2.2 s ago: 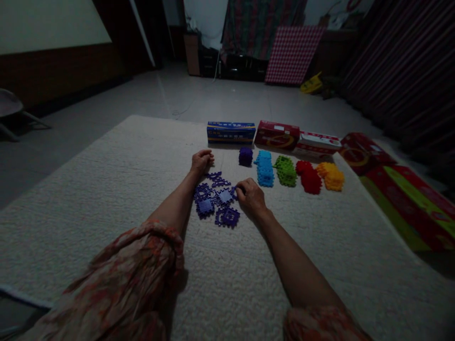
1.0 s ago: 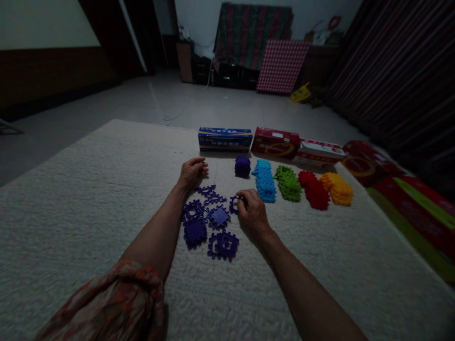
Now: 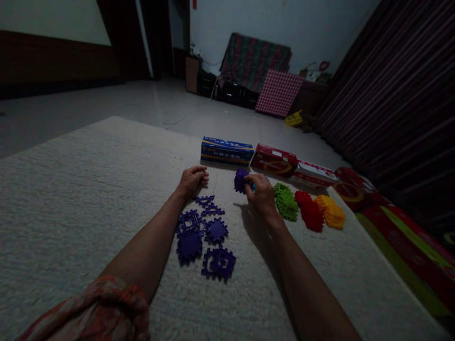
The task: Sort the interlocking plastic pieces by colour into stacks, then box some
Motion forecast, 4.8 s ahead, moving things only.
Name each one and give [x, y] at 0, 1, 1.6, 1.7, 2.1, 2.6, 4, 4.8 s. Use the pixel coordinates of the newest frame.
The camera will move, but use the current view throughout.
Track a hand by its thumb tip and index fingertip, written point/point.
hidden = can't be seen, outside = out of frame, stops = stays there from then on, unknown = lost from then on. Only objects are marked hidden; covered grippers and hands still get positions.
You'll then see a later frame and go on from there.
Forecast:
solid purple square tile: [216, 230] [216, 230] [216, 230] [216, 230] [214, 231] [219, 232] [226, 200] [243, 177]
right hand: [247, 185]/[242, 182] [245, 182]/[241, 181] [232, 187]/[227, 187] [225, 196]/[219, 196] [223, 229]/[215, 218] [225, 223]/[220, 223] [230, 204]/[223, 194] [249, 182]/[242, 178]

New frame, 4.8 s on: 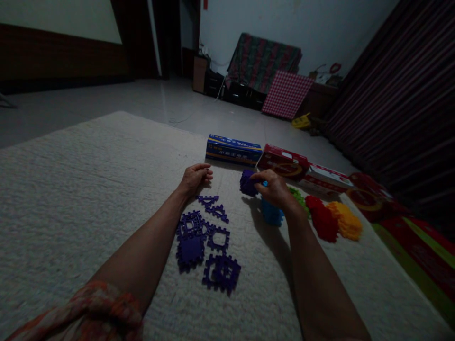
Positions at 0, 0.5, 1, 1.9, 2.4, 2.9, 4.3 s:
purple square window piece: [191, 224] [191, 224] [191, 224] [193, 220] [228, 198] [229, 200] [249, 175]
left hand: [209, 172]/[210, 167] [208, 172]/[210, 167] [208, 171]/[209, 165] [201, 167]/[201, 160] stops
right hand: [257, 184]/[249, 179] [251, 185]/[244, 182] [252, 184]/[245, 176] [202, 224]/[196, 214] [234, 202]/[227, 194] [229, 198]/[222, 198] [254, 187]/[250, 184]

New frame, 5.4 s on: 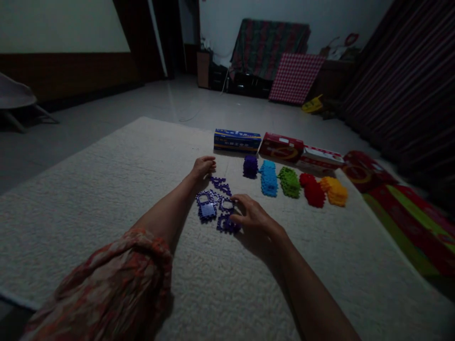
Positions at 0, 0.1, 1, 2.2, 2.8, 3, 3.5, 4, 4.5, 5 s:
purple square cut-out piece: [231, 223] [232, 223] [232, 197] [237, 189] [249, 172] [249, 174] [249, 173] stops
purple square frame piece: [223, 224] [223, 223] hidden [237, 189] stops
solid purple square tile: [207, 210] [207, 210] [215, 199] stops
purple triangle piece: [224, 189] [224, 189] [229, 181] stops
purple triangle piece: [215, 197] [215, 197] [223, 188] stops
left hand: [215, 164]/[215, 159] [213, 170]/[215, 166] [216, 173]/[220, 171] [218, 166]/[221, 164] [218, 166]/[221, 164] [218, 166]/[221, 165] [218, 166]/[221, 164] stops
right hand: [232, 216]/[228, 199] [231, 230]/[227, 202] [229, 208]/[224, 193] [242, 195]/[238, 189] [253, 173]/[249, 172] [251, 173]/[248, 173] [253, 172]/[251, 170] [252, 173]/[248, 169] [243, 183]/[241, 182] [245, 187]/[243, 189]

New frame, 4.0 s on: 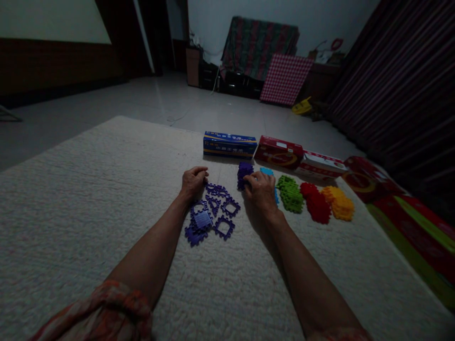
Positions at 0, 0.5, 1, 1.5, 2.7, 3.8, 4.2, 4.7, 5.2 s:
purple square frame piece: [230, 207] [230, 207] [233, 207] [238, 205] [250, 191] [245, 184] stops
right hand: [247, 184]/[243, 179] [238, 196]/[235, 195] [240, 202]/[238, 204] [245, 207]/[244, 204] [254, 186]/[250, 184] [251, 182]/[248, 183] [254, 180]/[251, 180] [253, 182]/[248, 182] [240, 188]/[236, 190]

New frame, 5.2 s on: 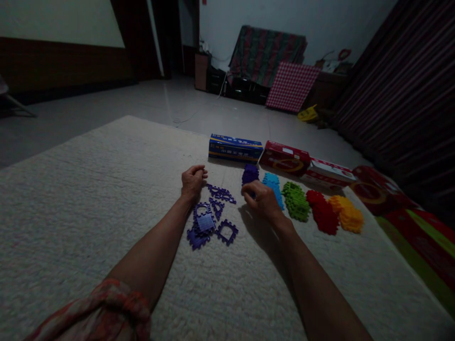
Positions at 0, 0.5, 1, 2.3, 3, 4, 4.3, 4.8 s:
purple square frame piece: [227, 232] [226, 232] [234, 224] [250, 185] [248, 189] hidden hidden hidden
solid purple square tile: [205, 223] [205, 223] [205, 223] [205, 223] [206, 224] [248, 203] [250, 193] [248, 193]
right hand: [245, 193]/[240, 195] [228, 241]/[226, 224] [239, 221]/[236, 224] [254, 188]/[251, 181] [212, 233]/[202, 224] [255, 199]/[247, 200] [257, 192]/[249, 190] [256, 194]/[248, 191]

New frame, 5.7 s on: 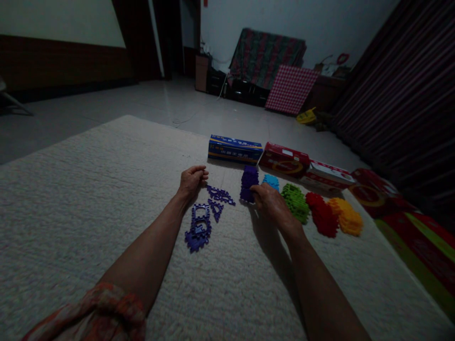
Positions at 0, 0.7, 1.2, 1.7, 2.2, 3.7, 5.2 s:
purple square window piece: [200, 228] [200, 228] [201, 228] [205, 226] [251, 189] [249, 196] [248, 195]
purple square frame piece: [200, 212] [200, 212] [200, 212] [200, 212] [200, 212] [200, 212] [239, 189]
right hand: [256, 193]/[249, 191] [254, 193]/[249, 187] [206, 242]/[197, 224] [207, 224]/[202, 220] [259, 190]/[253, 192] [256, 197]/[251, 194] [249, 186]/[241, 185]

